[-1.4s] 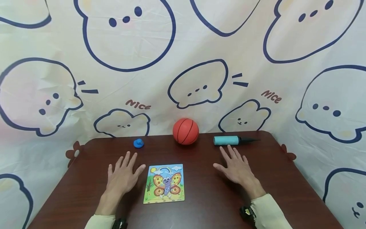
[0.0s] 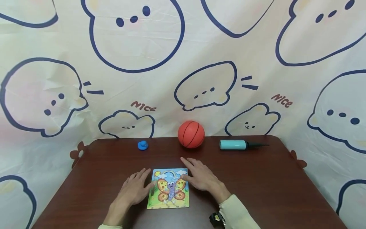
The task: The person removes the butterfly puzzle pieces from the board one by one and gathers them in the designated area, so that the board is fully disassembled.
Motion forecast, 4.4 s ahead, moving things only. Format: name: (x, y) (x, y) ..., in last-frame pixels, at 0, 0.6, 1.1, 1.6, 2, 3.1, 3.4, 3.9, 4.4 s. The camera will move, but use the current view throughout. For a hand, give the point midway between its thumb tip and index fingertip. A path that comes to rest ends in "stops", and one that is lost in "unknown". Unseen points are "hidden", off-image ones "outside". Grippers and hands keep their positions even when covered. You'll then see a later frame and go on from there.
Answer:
left hand: (149, 176) (153, 187) stops
right hand: (177, 168) (163, 176) (156, 178) (153, 179) (154, 179) (155, 177) (155, 175) (155, 171) (161, 170)

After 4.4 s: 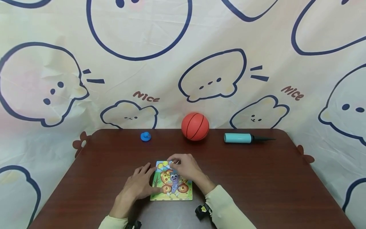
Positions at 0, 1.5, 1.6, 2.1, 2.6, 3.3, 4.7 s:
corner puzzle piece with yellow sun: (167, 165) (197, 166) (197, 166) (198, 166) hidden hidden (199, 164)
right hand: (164, 164) (194, 163) (194, 163) (195, 161) (186, 163) (174, 167) (167, 172)

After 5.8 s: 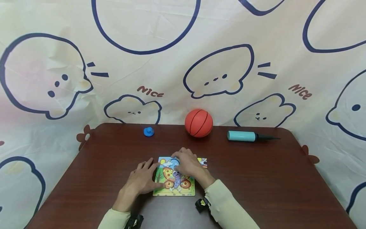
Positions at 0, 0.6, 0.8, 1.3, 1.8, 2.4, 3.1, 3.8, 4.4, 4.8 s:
blue puzzle piece with rainbow: (175, 163) (176, 162) (178, 162) (185, 163) (196, 164) (209, 163) (216, 164) stops
right hand: (169, 163) (171, 160) (173, 160) (181, 160) (191, 161) (205, 160) (213, 160) (208, 159) (195, 161) (188, 163)

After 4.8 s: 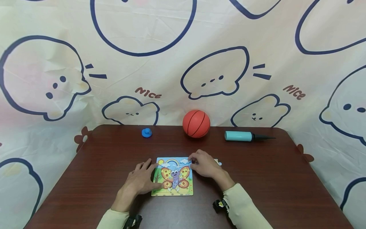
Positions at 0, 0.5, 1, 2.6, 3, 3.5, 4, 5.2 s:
corner puzzle piece with white cloud: (185, 163) (185, 163) (185, 163) (185, 163) (191, 163) (201, 163) (213, 162) (227, 164)
right hand: (186, 163) (183, 166) (183, 166) (181, 163) (189, 164) (200, 164) (211, 163) (226, 163)

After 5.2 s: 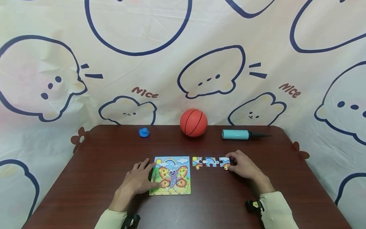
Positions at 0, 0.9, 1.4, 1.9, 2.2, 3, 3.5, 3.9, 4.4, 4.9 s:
right hand: (224, 162) (207, 160) (198, 161) (186, 165) (180, 168) (164, 175) (161, 175) (162, 175) (161, 173) (162, 170)

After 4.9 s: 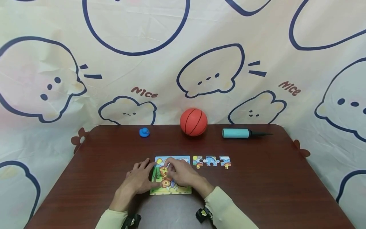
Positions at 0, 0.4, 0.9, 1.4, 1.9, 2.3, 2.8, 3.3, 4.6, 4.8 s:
puzzle piece with green tree and wing: (161, 172) (171, 169) (184, 170) (195, 169) (198, 172) (198, 173) (198, 174) (195, 174) hidden hidden
right hand: (163, 170) (171, 167) (183, 168) (194, 167) (197, 169) (197, 169) (197, 169) (190, 169) (171, 174) (171, 174)

